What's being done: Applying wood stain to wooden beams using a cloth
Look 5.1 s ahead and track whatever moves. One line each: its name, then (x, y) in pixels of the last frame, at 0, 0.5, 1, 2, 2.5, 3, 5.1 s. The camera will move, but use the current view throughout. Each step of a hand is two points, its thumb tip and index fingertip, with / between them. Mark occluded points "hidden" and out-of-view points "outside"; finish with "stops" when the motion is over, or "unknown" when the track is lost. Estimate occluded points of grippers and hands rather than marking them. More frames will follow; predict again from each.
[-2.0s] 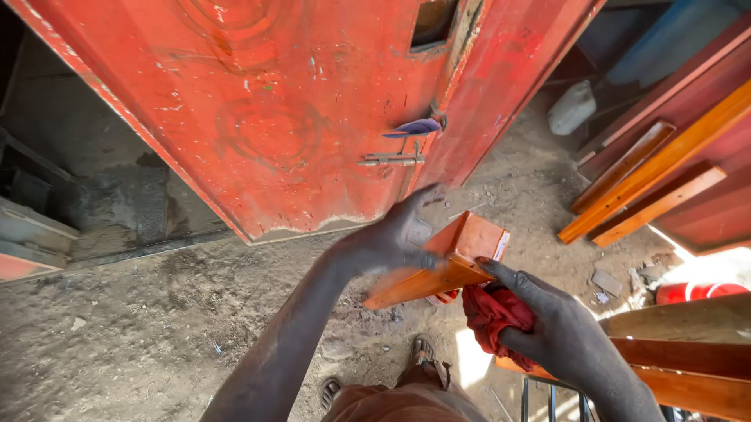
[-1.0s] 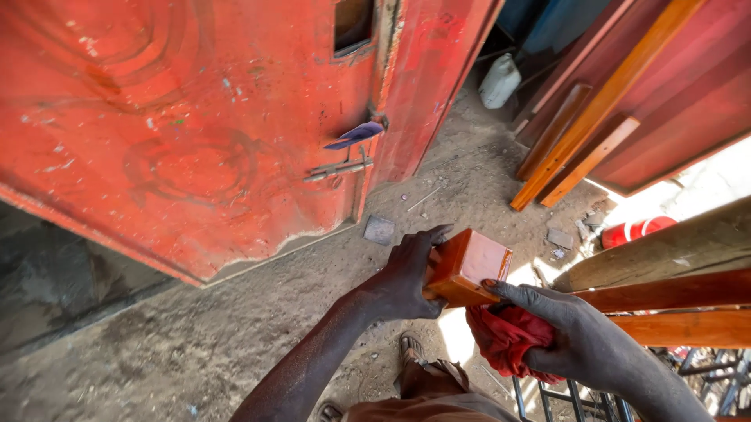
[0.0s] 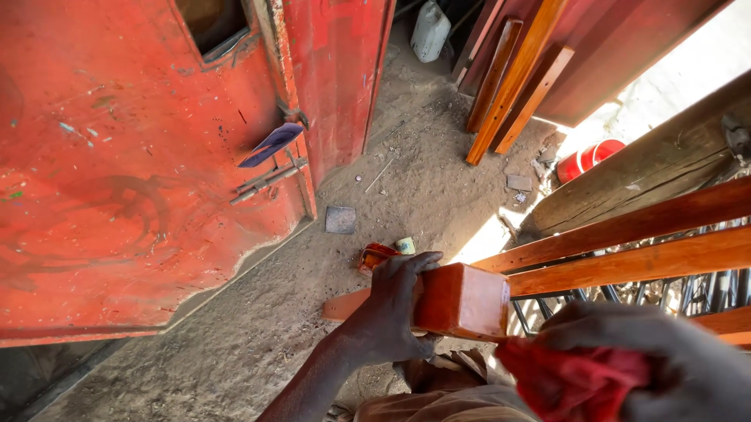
long stained square wooden beam: (446, 301) (459, 304) (462, 315) (475, 352) (437, 273) (359, 249) hidden
crumpled red cloth: (571, 377) (555, 335) (541, 335) (563, 290) (516, 316) (514, 299) (407, 250)
left hand: (430, 346)/(436, 259) (469, 342)/(457, 264) (477, 343)/(462, 277) (472, 387)/(453, 315) (438, 313)/(411, 258) (379, 275)/(314, 239) unknown
right hand: (580, 393)/(540, 355) (561, 364)/(522, 318) (543, 366)/(514, 308) (575, 298)/(520, 269) (558, 365)/(512, 329) (543, 305)/(516, 288) (411, 247)/(406, 240)

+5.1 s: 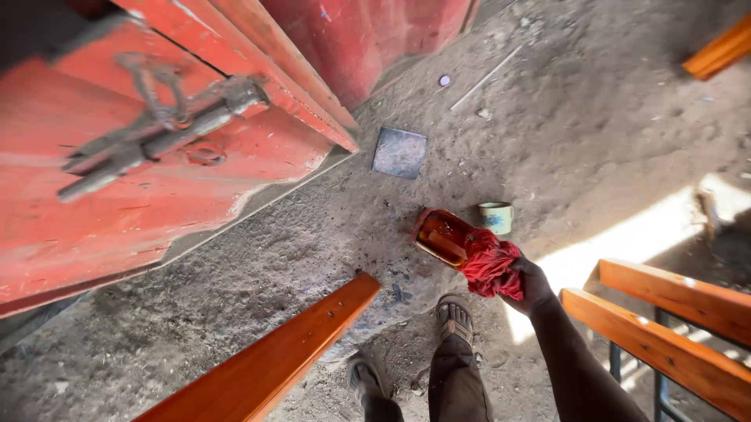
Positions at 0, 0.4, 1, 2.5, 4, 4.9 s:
crumpled red cloth: (493, 265) outside hidden hidden hidden hidden
right hand: (502, 263)/(496, 242) outside unknown

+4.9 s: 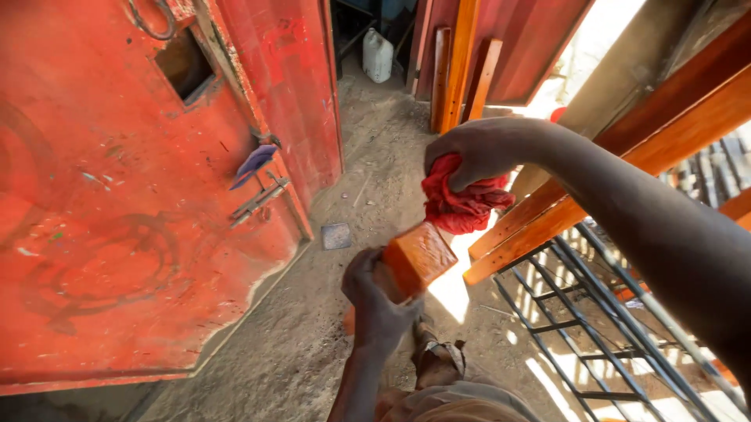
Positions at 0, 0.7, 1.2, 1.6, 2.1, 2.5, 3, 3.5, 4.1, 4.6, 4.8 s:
long stained square wooden beam: (413, 260) (328, 244) (345, 239) (319, 240) (310, 256) (299, 265) (295, 280) (294, 341) (398, 307) (397, 312) (392, 317)
crumpled red cloth: (464, 199) (399, 222) (411, 210) (376, 286) (370, 165) (389, 212) (390, 220) (359, 293) (390, 201) (409, 230) (397, 258)
left hand: (422, 297)/(373, 251) (336, 241)/(267, 222) (347, 249)/(289, 215) (282, 260)/(259, 227) (319, 274)/(250, 245) (320, 282)/(253, 260) (324, 300)/(255, 279) (326, 361)/(287, 343) (415, 332)/(380, 283) (422, 344)/(370, 288) (417, 341)/(368, 283)
right hand: (457, 183)/(431, 174) (409, 222)/(416, 202) (414, 235)/(430, 208) (383, 299)/(377, 273) (390, 177)/(398, 138) (401, 207)/(403, 184) (403, 211)/(398, 188) (365, 287)/(348, 275) (390, 180)/(370, 191) (403, 215)/(386, 234) (392, 232)/(366, 253)

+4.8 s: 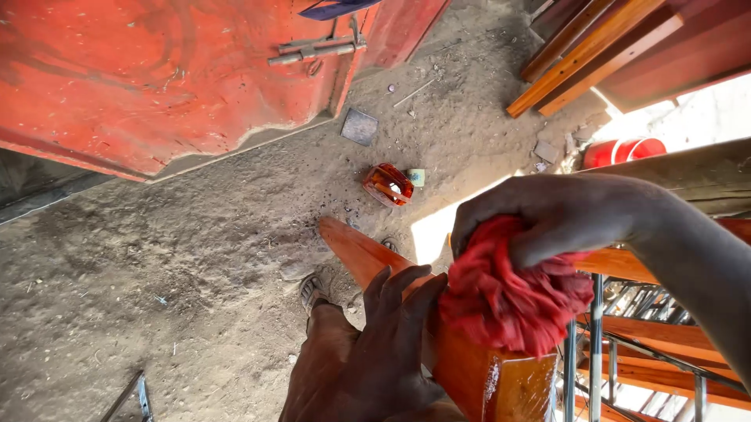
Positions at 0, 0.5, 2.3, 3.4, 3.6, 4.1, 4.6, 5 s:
long stained square wooden beam: (446, 334) (408, 240) hidden outside outside outside outside outside
crumpled red cloth: (514, 291) (562, 256) outside hidden hidden hidden outside outside
left hand: (456, 373)/(440, 278) (505, 291)/(503, 200) unknown
right hand: (528, 254)/(470, 251) (566, 260)/(530, 216) outside unknown

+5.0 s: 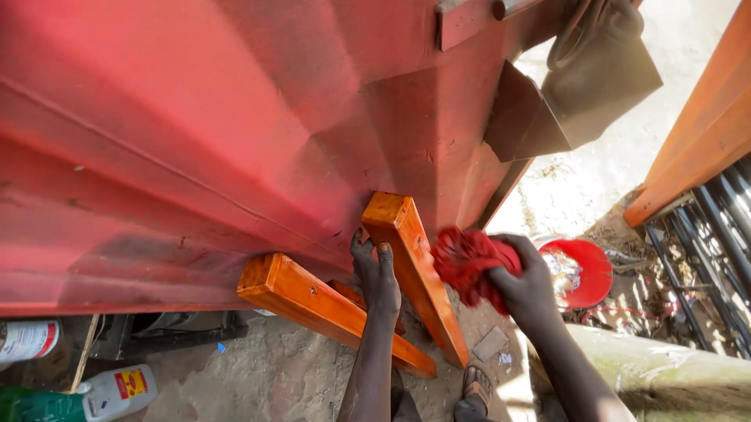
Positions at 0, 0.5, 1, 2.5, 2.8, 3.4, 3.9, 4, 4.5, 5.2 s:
crumpled red cloth: (473, 265) (438, 235) (447, 276) (411, 336) (403, 346) (372, 299) (372, 289) (373, 290) (367, 277) (425, 361)
left hand: (380, 239)/(366, 236) (376, 245)/(369, 236) (378, 277)/(367, 264) (392, 363)/(400, 334) (397, 349)/(379, 335) (375, 303)/(357, 290) (378, 300)/(360, 283) (379, 304)/(359, 285) (370, 294)/(348, 272) (423, 357)/(404, 344)
right hand: (491, 266)/(494, 238) (442, 239)/(441, 211) (454, 276)/(449, 253) (428, 329)/(408, 323) (417, 350)/(408, 335) (481, 358)/(481, 351) (488, 355)/(490, 347) (489, 354)/(490, 346) (495, 358)/(496, 347) (480, 354)/(474, 356)

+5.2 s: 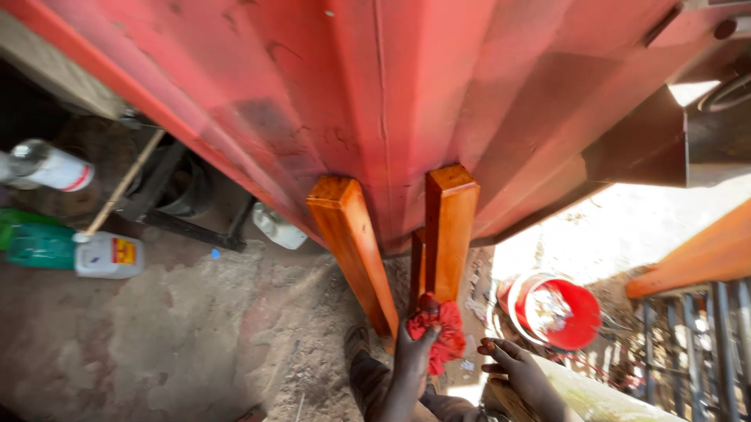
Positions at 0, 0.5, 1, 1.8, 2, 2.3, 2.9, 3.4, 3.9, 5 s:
crumpled red cloth: (438, 331) (450, 317) (417, 327) (354, 417) outside outside outside outside outside hidden
left hand: (440, 326)/(420, 310) (446, 344)/(427, 317) (404, 356)/(398, 309) (314, 420)/(329, 386) outside/(332, 421) outside outside outside outside outside
right hand: (490, 343)/(479, 343) (443, 330)/(429, 322) (399, 332)/(394, 323) (355, 414)/(359, 404) outside outside outside outside outside unknown

